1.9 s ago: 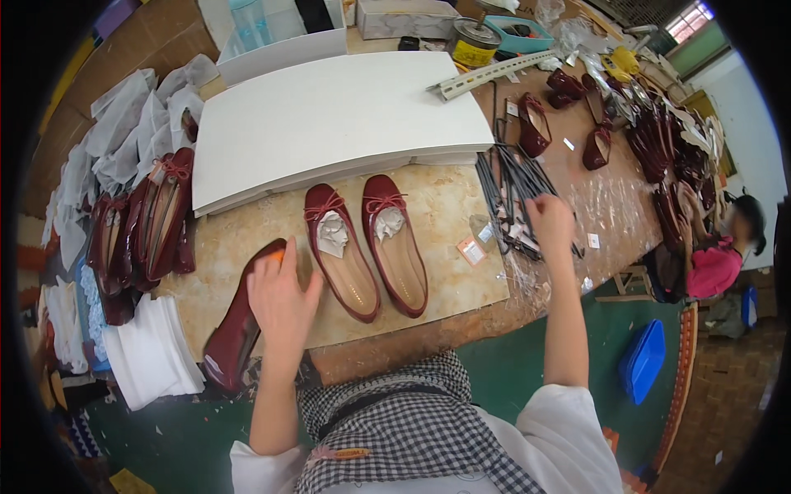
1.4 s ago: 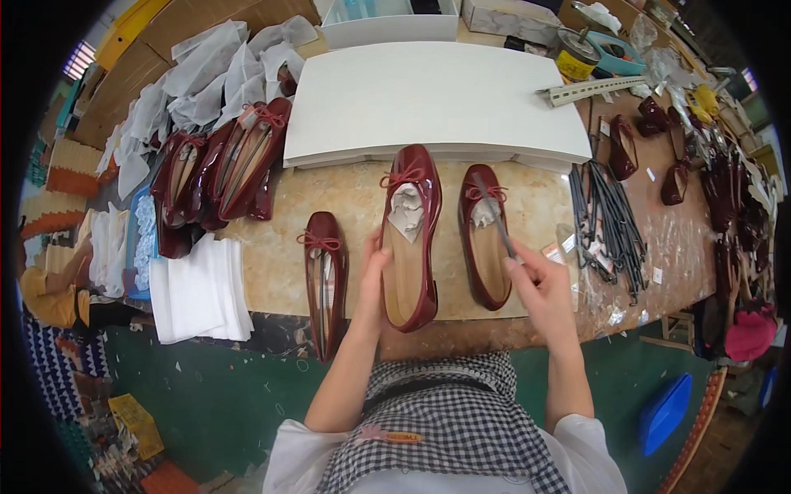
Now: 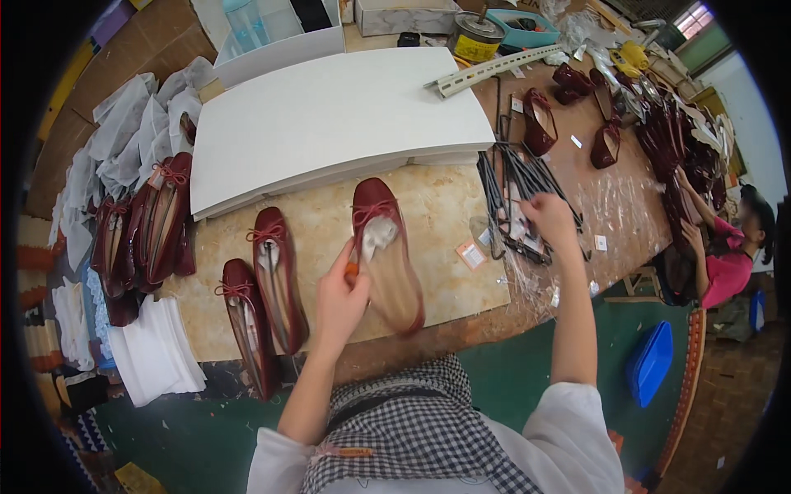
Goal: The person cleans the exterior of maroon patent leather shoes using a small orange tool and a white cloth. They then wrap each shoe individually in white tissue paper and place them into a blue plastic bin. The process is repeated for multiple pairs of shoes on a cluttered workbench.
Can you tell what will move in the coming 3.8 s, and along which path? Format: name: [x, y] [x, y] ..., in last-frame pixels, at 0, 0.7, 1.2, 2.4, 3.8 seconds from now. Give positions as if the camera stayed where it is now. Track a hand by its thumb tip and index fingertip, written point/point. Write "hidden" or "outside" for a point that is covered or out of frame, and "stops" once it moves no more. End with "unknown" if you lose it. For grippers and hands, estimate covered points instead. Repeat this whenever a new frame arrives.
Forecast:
maroon patent shoe: [387, 253] [312, 270] [352, 287] hidden hidden
maroon patent shoe: [539, 121] [539, 121] [539, 121] [539, 121] [491, 140]
maroon patent shoe: [606, 143] [606, 143] [606, 143] [612, 146] [579, 159]
maroon patent shoe: [602, 95] [602, 95] [602, 95] [602, 95] [624, 229]
black plastic support stick: hidden [340, 262] [366, 306] hidden hidden
left hand: [368, 272]/[354, 242] [318, 291]/[318, 261] [349, 315]/[321, 282] [243, 136]/[256, 101] [512, 265]/[504, 245]
right hand: [523, 203]/[531, 210] [371, 299]/[359, 273] [430, 292]/[419, 270] [597, 166]/[602, 161] [625, 233]/[618, 234]

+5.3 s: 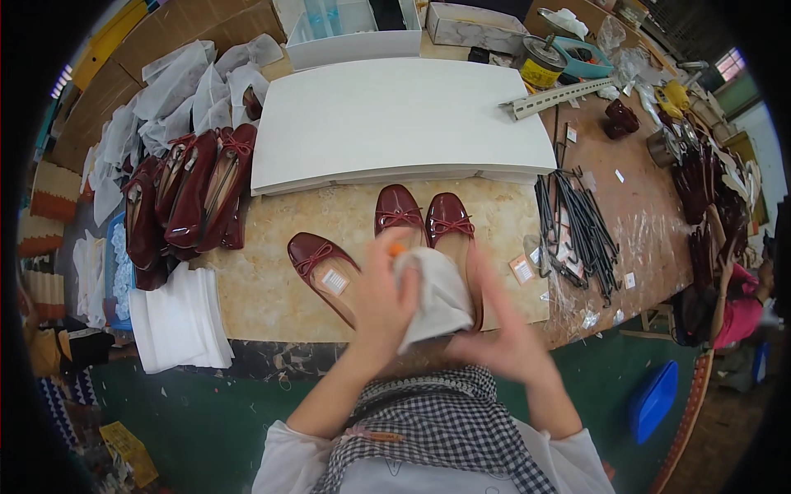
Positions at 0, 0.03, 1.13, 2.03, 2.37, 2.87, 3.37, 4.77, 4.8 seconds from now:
maroon patent shoe: [331, 279] [331, 279] [331, 279] [331, 279] [331, 279] [331, 279] [331, 279] [338, 277] [346, 273]
maroon patent shoe: [398, 220] [398, 220] [398, 220] [385, 235] [384, 242] [410, 245] stops
white tissue paper sheet: [435, 294] [435, 308] [447, 238] stops
white tissue paper sheet: hidden hidden [392, 114] [426, 239] [390, 244] [397, 232] stops
white tissue paper sheet: hidden hidden hidden hidden hidden [377, 114] [413, 265] [326, 254] [328, 252]
left hand: [424, 276]/[420, 245] [424, 264]/[419, 232] [395, 120]/[381, 89] [427, 303]/[418, 299] [442, 317]/[426, 317] [389, 117]/[365, 89] [446, 329]/[438, 319] [381, 324]/[369, 288] [372, 320]/[365, 287]
right hand: [444, 332]/[450, 276] [434, 347]/[437, 287] [485, 284]/[487, 251] [428, 249]/[424, 231] [394, 257]/[389, 222] [440, 254]/[437, 221] [445, 292]/[429, 275] [348, 247]/[344, 204] [353, 248]/[353, 196]

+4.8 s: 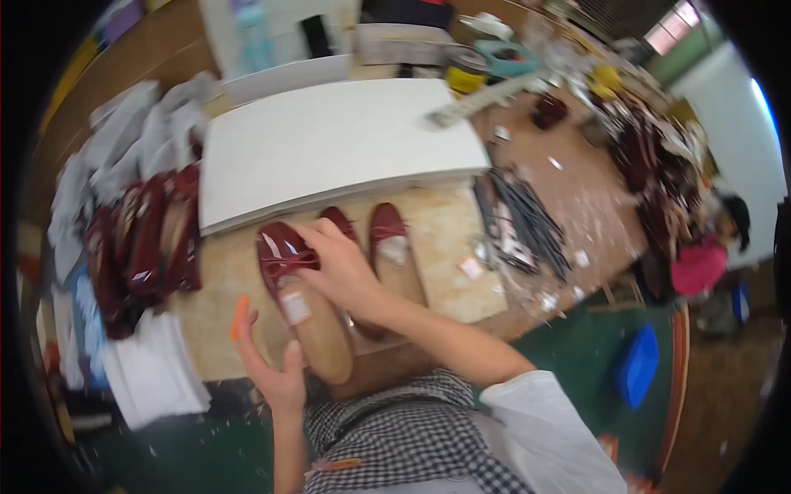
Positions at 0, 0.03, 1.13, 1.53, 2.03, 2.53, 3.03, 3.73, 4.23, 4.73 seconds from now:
maroon patent shoe: [303, 300] [311, 295] [325, 259] [314, 270] [249, 310] stops
maroon patent shoe: [342, 232] [342, 232] [342, 232] [342, 232] [342, 232] [342, 264] [317, 256] [332, 277] [304, 290] [304, 290]
maroon patent shoe: [395, 257] [395, 257] [395, 257] [395, 257] [395, 257] [395, 257] [395, 257] [395, 257] [407, 285] [366, 271]
black plastic support stick: hidden hidden [356, 258] [337, 276] [240, 320] stops
black plastic support stick: hidden hidden hidden hidden hidden [476, 193] [351, 253] [320, 281] [300, 298] [300, 298]
black plastic support stick: hidden hidden hidden hidden hidden hidden hidden hidden [463, 213] [390, 259]
white tissue paper sheet: [393, 249] [393, 249] [393, 249] [393, 249] [393, 249] [393, 249] [393, 249] [393, 249] [404, 257] [363, 239]
white tissue paper sheet: [353, 252] [353, 252] [353, 252] [353, 252] [353, 252] [336, 238] [318, 230] hidden hidden hidden
white tissue paper sheet: [289, 279] [290, 278] [330, 228] [312, 236] hidden hidden hidden hidden hidden hidden
left hand: [350, 340]/[333, 308] [341, 337]/[329, 308] [307, 292]/[320, 263] [314, 327]/[330, 283] [331, 295]/[309, 273] [309, 280]/[335, 263] [291, 278]/[300, 248] [352, 287]/[323, 254] [383, 287]/[398, 282] [359, 281]/[363, 267]
right hand: [309, 271]/[300, 229] [314, 270]/[308, 221] [393, 304]/[381, 281] [356, 298]/[351, 275] [516, 227]/[521, 231] [482, 234]/[485, 222] [390, 297]/[377, 276] [505, 227]/[505, 226] [478, 259]/[480, 238] [414, 293]/[403, 269]

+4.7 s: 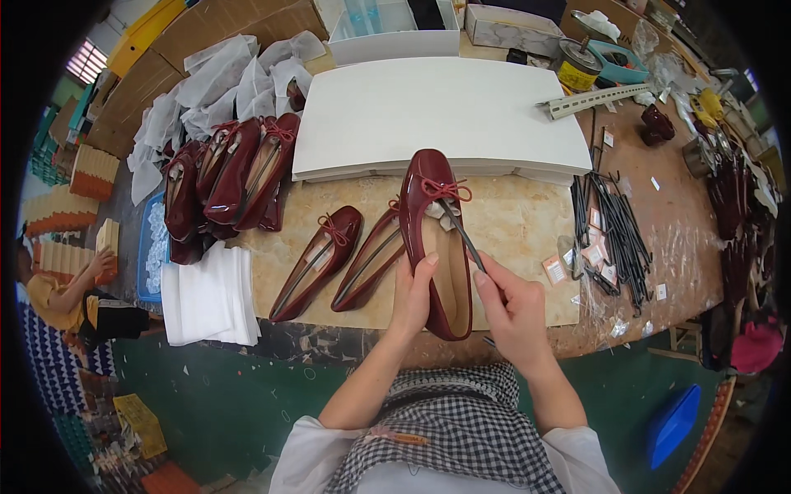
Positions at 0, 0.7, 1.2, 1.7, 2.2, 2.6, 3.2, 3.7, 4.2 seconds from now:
maroon patent shoe: [372, 257] [405, 234] hidden hidden hidden hidden hidden hidden hidden
maroon patent shoe: [436, 245] [396, 290] hidden hidden hidden hidden hidden hidden hidden
maroon patent shoe: [655, 126] [655, 126] [655, 126] [656, 130] [635, 153] [431, 258] stops
maroon patent shoe: hidden hidden hidden [692, 133] [647, 192] [483, 248] [484, 256] [481, 226] [483, 248]
black plastic support stick: [368, 264] [397, 240] hidden hidden hidden hidden hidden hidden hidden
black plastic support stick: [463, 237] [395, 293] hidden hidden hidden hidden hidden hidden hidden
white tissue paper sheet: hidden hidden hidden hidden hidden [446, 107] [437, 113] [507, 314] [562, 251]
left hand: [430, 255]/[437, 242] [384, 282]/[386, 256] [199, 173]/[195, 155] [224, 107]/[225, 77] [399, 226]/[407, 194] [428, 144]/[423, 109] [453, 112]/[439, 87] [496, 343]/[498, 319] [497, 318]/[490, 281]
right hand: [481, 277]/[476, 251] [538, 293]/[527, 277] [658, 168]/[663, 155] [661, 130]/[662, 115] [583, 252]/[613, 265] [478, 310]/[481, 289] [486, 297]/[495, 298] [495, 318]/[478, 281] [561, 243]/[558, 223]

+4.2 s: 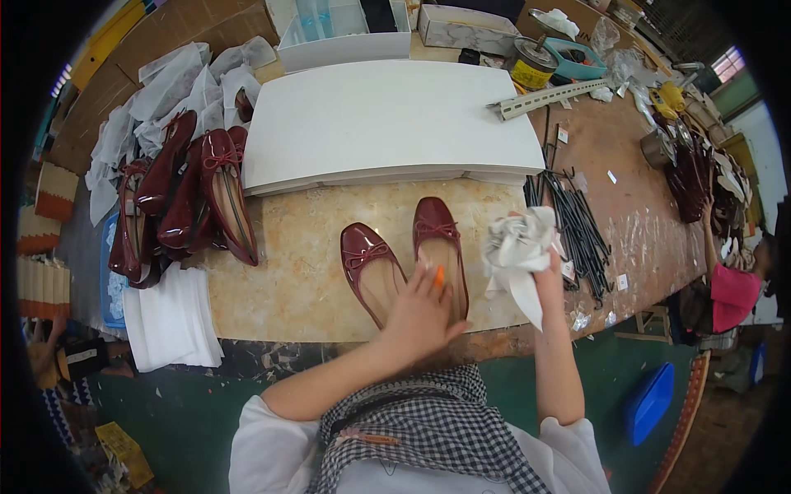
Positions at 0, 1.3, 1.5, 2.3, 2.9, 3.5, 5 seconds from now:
maroon patent shoe: [373, 272] [373, 272] [373, 272] [373, 272] [372, 280] [398, 279] [351, 246]
white tissue paper sheet: [519, 253] [436, 247] stops
white tissue paper sheet: hidden [395, 113] [395, 113] [403, 328] [368, 279] hidden [347, 208]
left hand: [457, 322]/[448, 286] [375, 279]/[459, 278] [447, 193]/[457, 180] [392, 320]/[385, 291] [436, 349]/[423, 350] [427, 346]/[417, 343] [326, 266]/[349, 244]
right hand: [518, 245]/[515, 225] [411, 326]/[390, 291] [460, 291]/[442, 253] [416, 323]/[404, 281] [383, 277]/[376, 263] [387, 243]/[387, 221] [434, 306]/[432, 263]

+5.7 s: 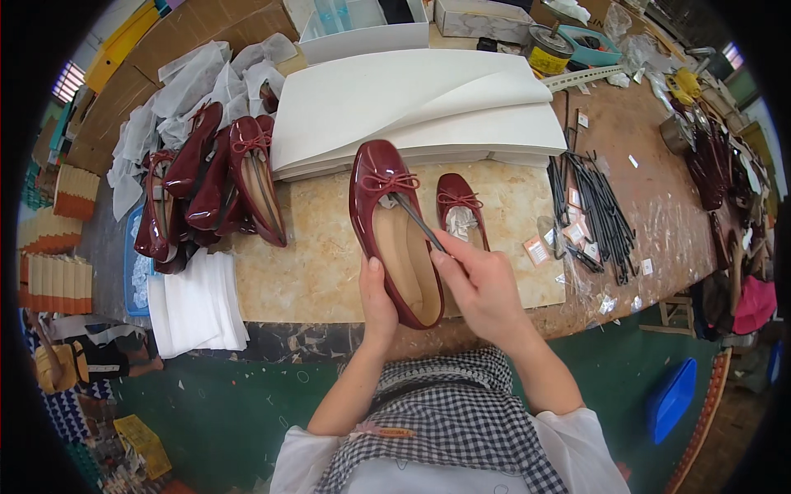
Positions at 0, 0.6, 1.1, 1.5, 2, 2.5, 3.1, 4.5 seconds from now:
maroon patent shoe: [395, 235] [393, 227] [405, 232] [407, 237] [353, 244] [333, 249] stops
maroon patent shoe: [462, 225] [462, 225] [462, 225] [462, 225] [462, 225] [462, 225] [440, 254] [461, 239]
black plastic support stick: [421, 225] [431, 244] [429, 226] [420, 230] [370, 241] [332, 249] [330, 262] [330, 262]
black plastic support stick: hidden hidden hidden hidden hidden hidden [557, 227] [464, 232]
white tissue paper sheet: [460, 222] [460, 222] [460, 222] [460, 222] [460, 222] [460, 222] [436, 227] hidden
white tissue paper sheet: [389, 200] [384, 184] hidden hidden hidden hidden hidden hidden
left hand: [362, 256]/[387, 236] [355, 249]/[380, 231] [379, 257]/[395, 236] [389, 269]/[404, 249] [353, 275]/[328, 234] [333, 276]/[308, 242] [424, 253]/[457, 252] [211, 299]/[202, 295]
right hand: [439, 256]/[436, 232] [463, 283]/[454, 250] [456, 268]/[446, 252] [434, 261]/[438, 240] [624, 257]/[626, 245] [617, 255]/[622, 255] [557, 269]/[558, 247] [474, 253]/[474, 234]

